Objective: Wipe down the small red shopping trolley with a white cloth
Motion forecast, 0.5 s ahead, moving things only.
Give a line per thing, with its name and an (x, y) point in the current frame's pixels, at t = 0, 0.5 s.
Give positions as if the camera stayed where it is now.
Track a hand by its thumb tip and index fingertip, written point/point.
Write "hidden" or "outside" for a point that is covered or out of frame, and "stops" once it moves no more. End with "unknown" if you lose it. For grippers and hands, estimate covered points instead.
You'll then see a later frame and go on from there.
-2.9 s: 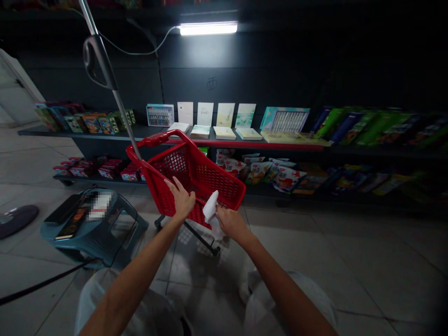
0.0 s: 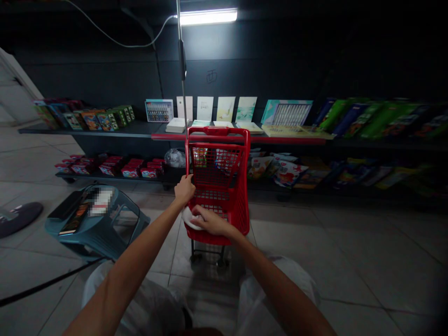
white cloth: (191, 219) (205, 221)
right hand: (193, 221)/(192, 217) (220, 224)/(213, 228)

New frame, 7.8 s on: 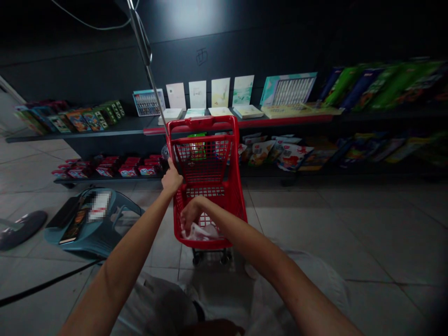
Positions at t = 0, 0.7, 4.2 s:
small red shopping trolley: (207, 184) (206, 186) (231, 189)
white cloth: (195, 215) (183, 182) (230, 187)
left hand: (180, 173)/(169, 157) (179, 176)/(165, 160) (201, 175)/(191, 158)

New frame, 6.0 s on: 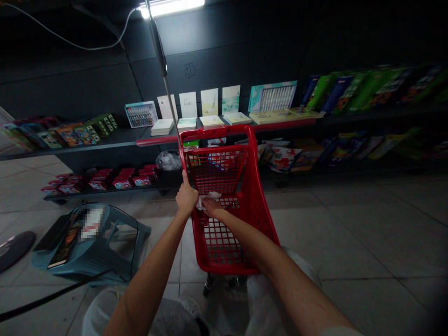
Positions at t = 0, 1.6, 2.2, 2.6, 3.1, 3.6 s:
small red shopping trolley: (226, 201) (220, 198) (218, 198) (211, 198) (196, 197) (193, 199)
white cloth: (207, 200) hidden hidden hidden (213, 212) (211, 220)
left hand: (192, 189)/(182, 171) (189, 189)/(178, 170) (184, 188)/(174, 172) (179, 189)/(169, 172) (165, 188)/(155, 173) (191, 234)/(192, 229)

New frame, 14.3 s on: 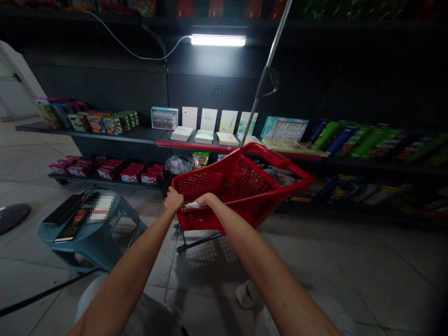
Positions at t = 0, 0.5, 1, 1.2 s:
white cloth: hidden (211, 201) (249, 198) (242, 175)

